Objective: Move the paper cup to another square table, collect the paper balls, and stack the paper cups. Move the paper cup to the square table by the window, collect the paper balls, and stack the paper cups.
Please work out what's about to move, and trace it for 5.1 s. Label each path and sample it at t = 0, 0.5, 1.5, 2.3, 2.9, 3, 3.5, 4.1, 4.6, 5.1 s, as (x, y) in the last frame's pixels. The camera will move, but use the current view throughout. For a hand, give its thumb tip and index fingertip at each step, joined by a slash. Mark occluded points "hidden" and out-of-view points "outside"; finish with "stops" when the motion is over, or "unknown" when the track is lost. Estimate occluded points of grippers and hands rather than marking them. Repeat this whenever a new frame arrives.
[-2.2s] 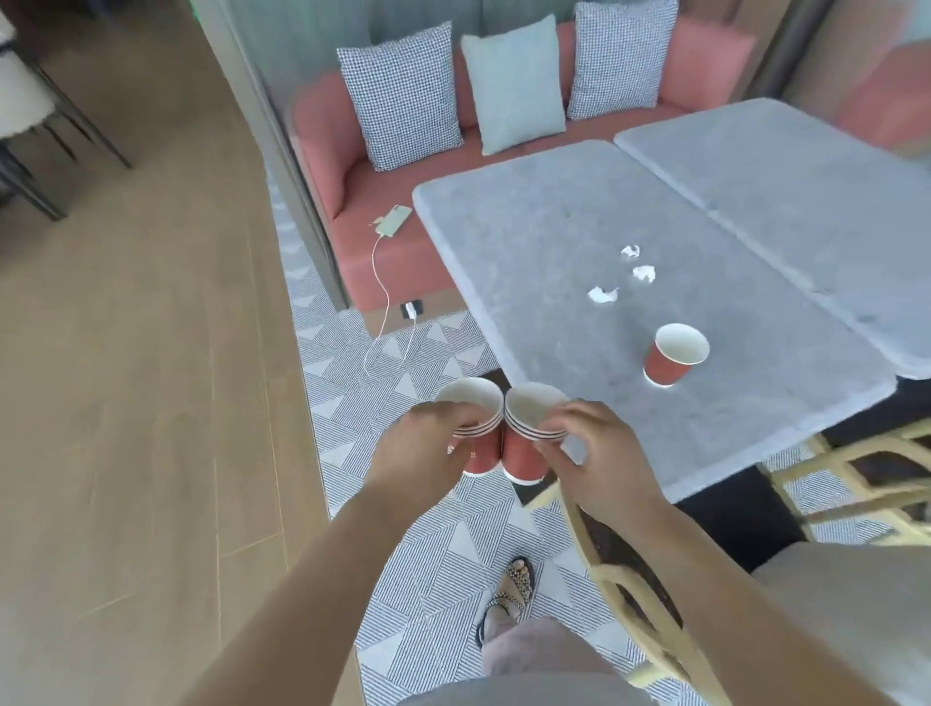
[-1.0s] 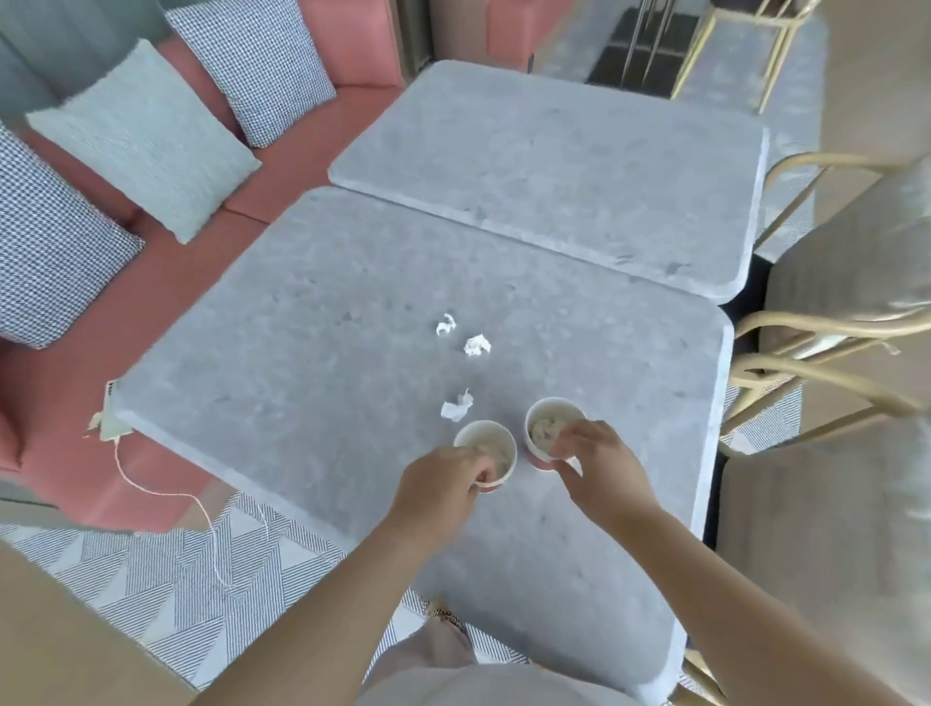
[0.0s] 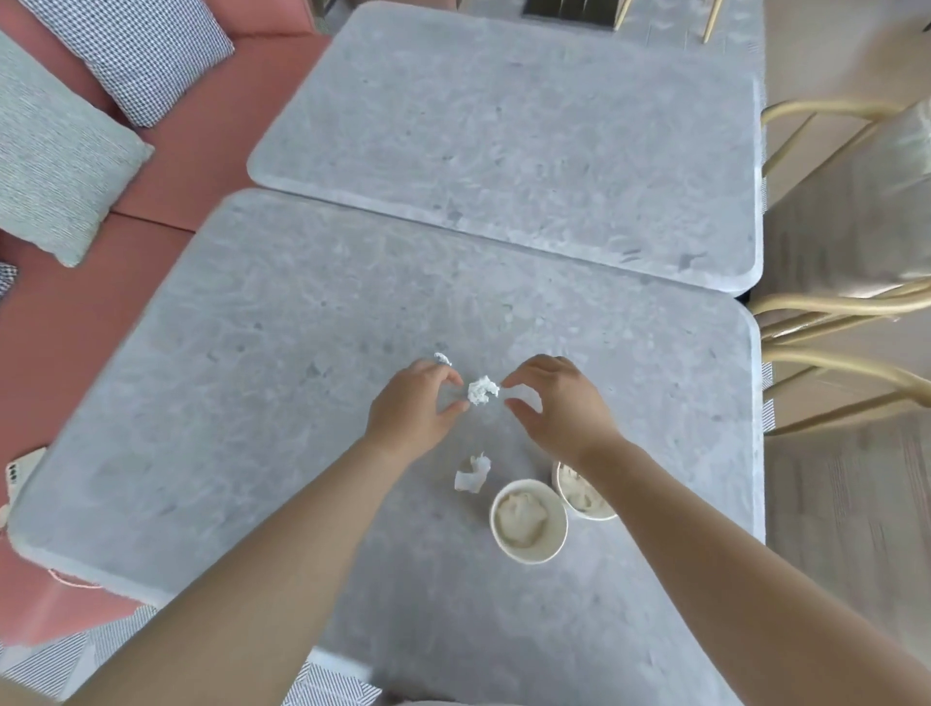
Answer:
stack of red paper cups: (528, 521) (528, 521) (528, 521) (539, 518) (562, 503) (587, 496) (863, 589) outside hidden hidden
stack of red paper cups: (585, 491) (585, 491) (585, 491) (586, 478) (611, 489) (638, 492) outside outside hidden hidden
red paper cup: hidden hidden hidden hidden (615, 535) (638, 540) outside outside outside hidden
crumpled paper ball: (483, 390) (480, 387) (475, 443) hidden hidden hidden hidden hidden hidden hidden
crumpled white paper piece: (473, 475) (473, 475) (507, 441) hidden hidden hidden hidden hidden hidden hidden
left hand: (465, 401)/(457, 382) (475, 388)/(478, 381) (484, 449)/(484, 436) (568, 542)/(570, 519) (572, 524)/(581, 508) (596, 519)/(603, 508) (862, 619)/(913, 618) outside unknown
right hand: (508, 395)/(502, 382) (508, 387)/(502, 374) (527, 431)/(524, 433) (616, 512)/(601, 495) (648, 516)/(619, 488) (674, 522)/(643, 488) outside outside unknown

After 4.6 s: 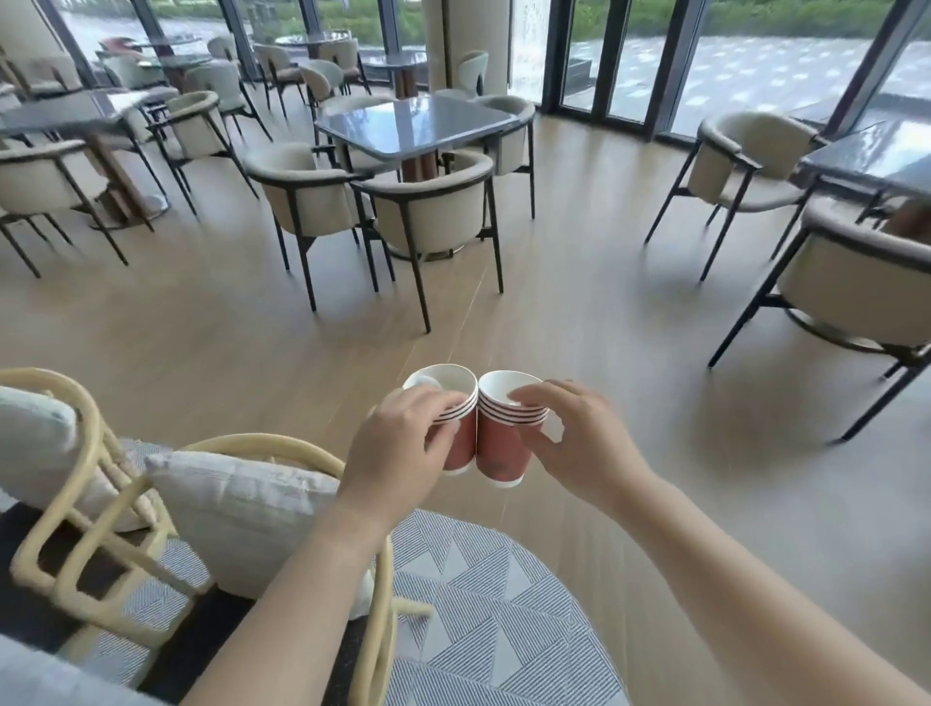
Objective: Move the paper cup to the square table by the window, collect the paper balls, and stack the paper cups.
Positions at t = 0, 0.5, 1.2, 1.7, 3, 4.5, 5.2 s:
stack of red paper cups: (447, 415) (593, 367) (766, 328) outside outside outside outside
stack of red paper cups: (508, 421) (647, 377) (820, 358) outside outside outside outside
red paper cup: (502, 457) (639, 400) (791, 366) outside outside outside outside
left hand: (451, 424)/(465, 402) (597, 373)/(611, 356) (758, 328)/(788, 317) outside outside outside outside
right hand: (525, 429)/(511, 403) (666, 387)/(655, 367) (824, 370)/(828, 354) outside outside outside outside

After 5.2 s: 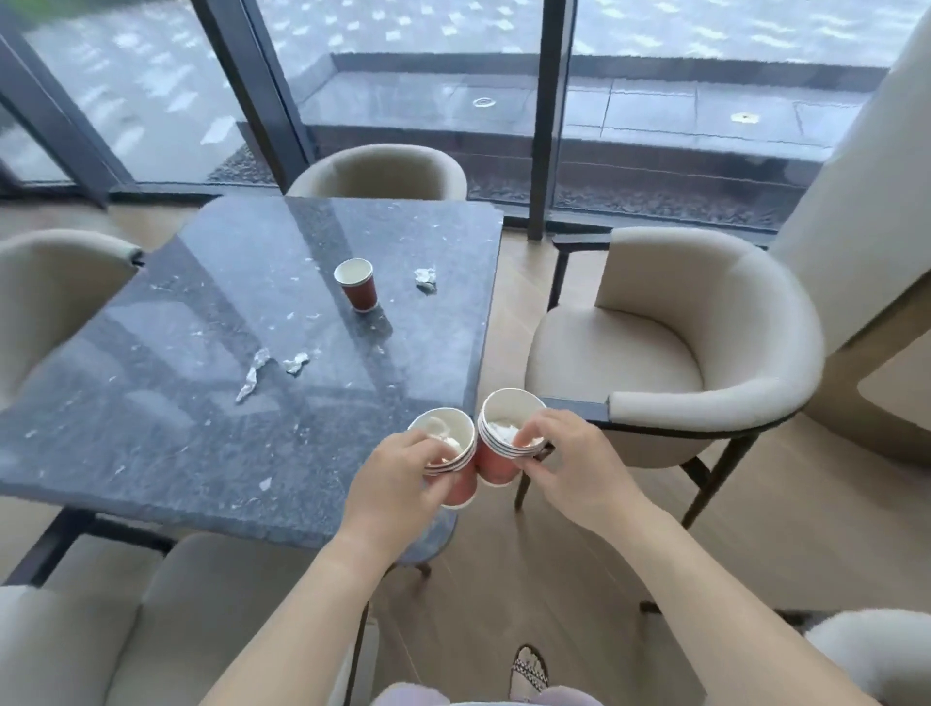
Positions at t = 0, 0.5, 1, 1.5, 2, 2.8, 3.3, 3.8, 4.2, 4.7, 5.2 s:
stack of red paper cups: (448, 454) (335, 430) (319, 371) (314, 354) (306, 353) (306, 353) (306, 353) (311, 352) (320, 364) (364, 325) (375, 290)
stack of red paper cups: (508, 432) (393, 392) (360, 351) (351, 333) (354, 338) (354, 338) (354, 338) (347, 335) (358, 337) (404, 309) (419, 285)
red paper cup: (496, 466) (385, 415) hidden hidden hidden hidden hidden hidden hidden (398, 316) (415, 292)
long twisted white paper: (253, 374) (253, 374) (253, 374) (253, 374) (253, 374) (289, 370) (275, 319) (311, 346) (306, 345) (347, 305) (359, 272)
small crumpled white paper: (295, 362) (295, 362) (295, 362) (295, 362) (295, 362) (298, 361) (284, 315) hidden hidden hidden hidden
left hand: (454, 477)/(457, 458) (343, 442)/(333, 434) (324, 384)/(319, 380) (338, 355)/(325, 353) (267, 348)/(265, 348) (294, 365)/(292, 364) (286, 309)/(280, 306) (304, 353)/(304, 340) (313, 360)/(316, 355) (360, 315)/(359, 310) (372, 277)/(371, 274)
right hand: (521, 462)/(519, 447) (401, 404)/(394, 397) (369, 359)/(364, 353) (358, 341)/(354, 339) (302, 316)/(302, 316) (307, 343)/(302, 342) (291, 317)/(292, 317) (345, 329)/(329, 327) (364, 337)/(359, 340) (407, 302)/(408, 298) (425, 276)/(419, 274)

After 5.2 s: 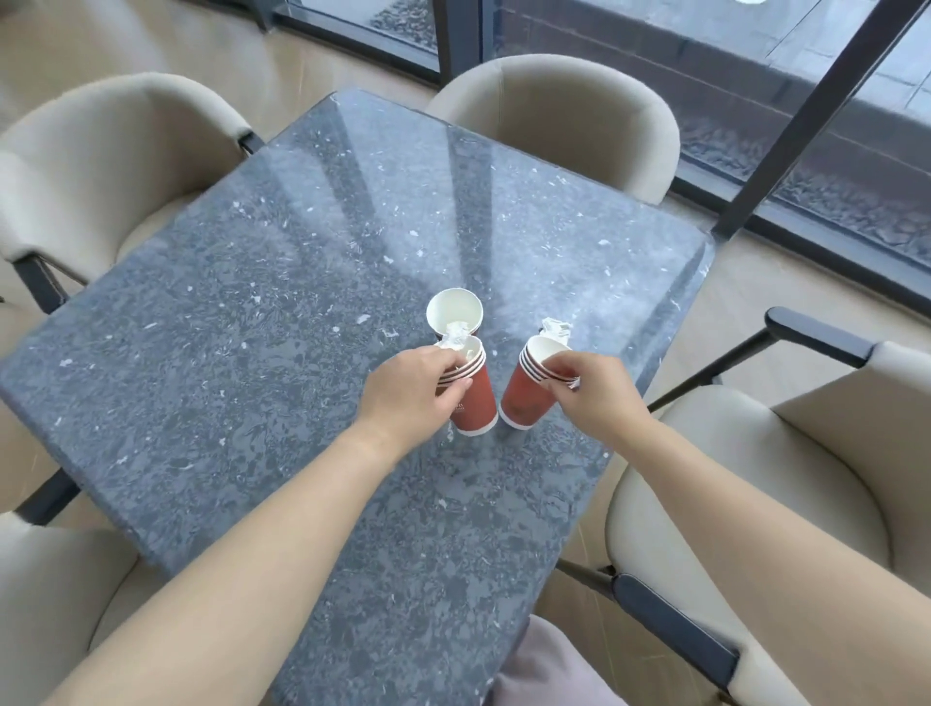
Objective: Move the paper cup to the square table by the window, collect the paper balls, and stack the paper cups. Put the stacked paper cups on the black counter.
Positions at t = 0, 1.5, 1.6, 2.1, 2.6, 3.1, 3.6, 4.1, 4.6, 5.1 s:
stack of red paper cups: (465, 384) (456, 318) (454, 316) (466, 315) (463, 331) (463, 348) (449, 379) (450, 397) (420, 488) outside
stack of red paper cups: (535, 380) (530, 353) (530, 353) (530, 353) (530, 353) (530, 353) (532, 356) (520, 392) (493, 517) outside
red paper cup: (455, 313) (455, 313) (455, 313) (481, 343) (478, 359) (476, 380) (460, 412) (458, 434) hidden hidden
long twisted white paper: (455, 336) (467, 285) (464, 283) (477, 275) (467, 289) (470, 301) (453, 333) (451, 354) (405, 475) outside
crumpled paper ball: (556, 330) (556, 330) (556, 330) (553, 336) (550, 299) (529, 349) (520, 350) (510, 366) hidden hidden
left hand: (466, 377)/(466, 365) (464, 339)/(463, 330) (466, 336)/(461, 332) (476, 333)/(471, 325) (473, 346)/(469, 337) (472, 359)/(472, 338) (461, 384)/(463, 355) (457, 409)/(467, 377) (422, 516)/(442, 481) outside
right hand: (549, 384)/(542, 374) (536, 341)/(534, 331) (547, 325)/(542, 318) (546, 343)/(536, 319) (545, 299)/(540, 283) (531, 359)/(524, 335) (537, 387)/(521, 374) (523, 402)/(513, 392) (492, 541)/(485, 517) outside

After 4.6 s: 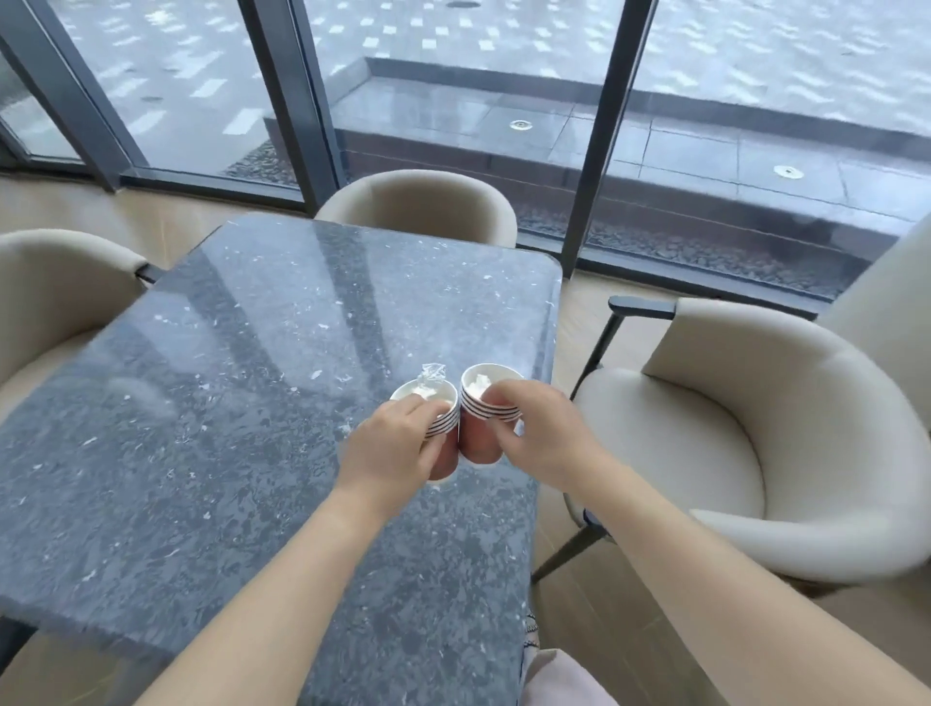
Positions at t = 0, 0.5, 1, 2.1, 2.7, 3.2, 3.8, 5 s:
stack of red paper cups: (431, 424) (591, 512) outside hidden hidden hidden hidden hidden
stack of red paper cups: (489, 410) (673, 520) outside hidden hidden hidden hidden hidden
long twisted white paper: (431, 377) (604, 452) outside hidden hidden hidden hidden hidden
left hand: (441, 431)/(447, 404) (602, 528)/(623, 496) outside unknown
right hand: (495, 416)/(485, 405) (677, 558)/(665, 522) outside unknown

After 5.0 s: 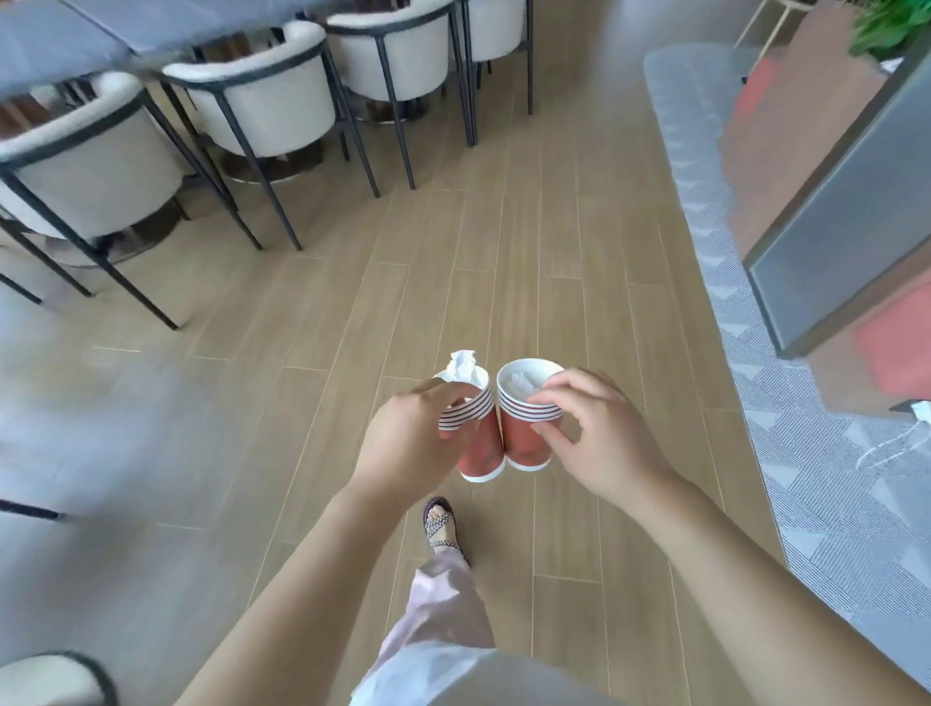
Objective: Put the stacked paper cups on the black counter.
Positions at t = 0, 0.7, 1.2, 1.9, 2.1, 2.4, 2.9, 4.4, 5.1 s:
stack of red paper cups: (471, 422) (427, 169) (482, 66) outside outside outside outside outside outside
stack of red paper cups: (529, 412) (467, 165) (515, 68) outside outside outside outside outside outside
long twisted white paper: (460, 365) (429, 139) (485, 45) outside outside outside outside outside outside
left hand: (469, 420)/(481, 394) (428, 168)/(437, 160) (484, 66)/(490, 60) outside outside outside outside outside outside
right hand: (543, 425)/(534, 404) (471, 173)/(469, 160) (518, 78)/(516, 65) outside outside outside outside outside outside

